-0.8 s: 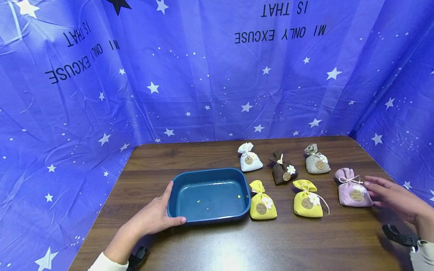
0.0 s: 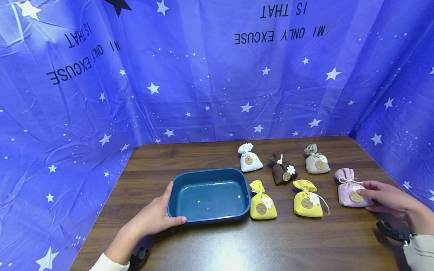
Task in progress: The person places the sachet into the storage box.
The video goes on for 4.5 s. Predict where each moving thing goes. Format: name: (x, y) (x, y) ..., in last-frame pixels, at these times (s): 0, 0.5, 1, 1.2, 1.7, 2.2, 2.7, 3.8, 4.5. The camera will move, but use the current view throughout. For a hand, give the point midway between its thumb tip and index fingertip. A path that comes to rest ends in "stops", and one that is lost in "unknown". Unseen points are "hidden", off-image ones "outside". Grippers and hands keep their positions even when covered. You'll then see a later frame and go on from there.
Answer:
pink sachet: (353, 189) (351, 189) (349, 188) (347, 185) (339, 177) (331, 171) (321, 167) (293, 159) (270, 157)
right hand: (358, 192) (358, 192) (356, 190) (355, 187) (349, 178) (341, 172) (332, 168) (301, 157) (279, 155)

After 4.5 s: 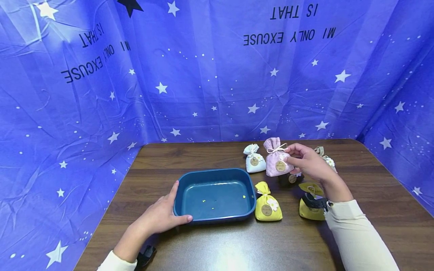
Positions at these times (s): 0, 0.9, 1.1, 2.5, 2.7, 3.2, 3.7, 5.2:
pink sachet: (277, 159) (252, 158) (246, 158) (215, 166) (211, 168) (201, 176) (196, 184) (197, 188)
right hand: (285, 157) (259, 155) (253, 156) (220, 162) (216, 164) (205, 171) (201, 180) (215, 167)

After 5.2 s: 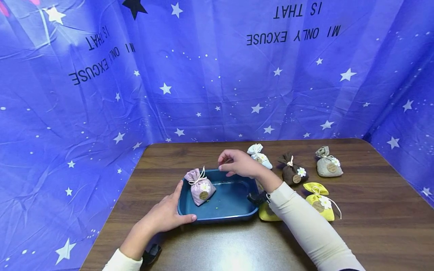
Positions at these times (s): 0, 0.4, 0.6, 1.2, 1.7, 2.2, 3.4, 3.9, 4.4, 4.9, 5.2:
right hand: (219, 167) (233, 162) (241, 161) (273, 163) (300, 170) (321, 181) (331, 203) (327, 203) (324, 202) stops

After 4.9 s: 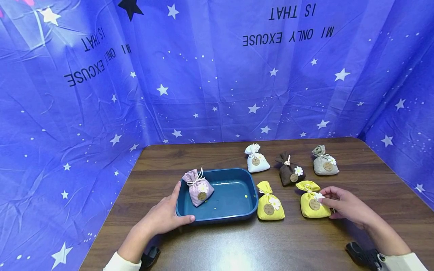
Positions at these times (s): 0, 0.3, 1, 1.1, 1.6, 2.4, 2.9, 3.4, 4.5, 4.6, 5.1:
yellow sachet: (314, 201) (314, 201) (312, 202) (312, 202) (309, 200) (301, 190) (294, 184) (287, 181) (269, 176) (267, 175) (257, 174)
right hand: (320, 200) (319, 199) (317, 200) (317, 200) (315, 197) (307, 187) (301, 181) (295, 178) (276, 172) (274, 172) (263, 171)

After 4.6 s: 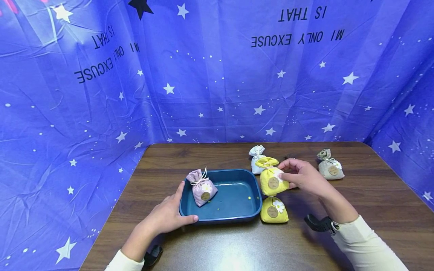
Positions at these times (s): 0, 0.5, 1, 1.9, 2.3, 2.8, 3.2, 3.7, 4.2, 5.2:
yellow sachet: (273, 178) (263, 176) (251, 175) (235, 177) (232, 173) (227, 175) (222, 177) (218, 181) (220, 187) (221, 187)
right hand: (279, 174) (268, 173) (256, 172) (239, 173) (236, 169) (229, 171) (224, 173) (220, 177) (222, 180) (241, 168)

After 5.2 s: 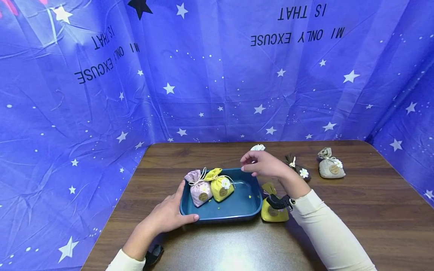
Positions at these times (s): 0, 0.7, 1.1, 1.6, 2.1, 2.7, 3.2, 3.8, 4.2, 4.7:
right hand: (241, 167) (263, 172) (276, 179) (281, 194) (279, 201) (277, 204) (275, 204) (276, 204) (277, 203) (280, 199)

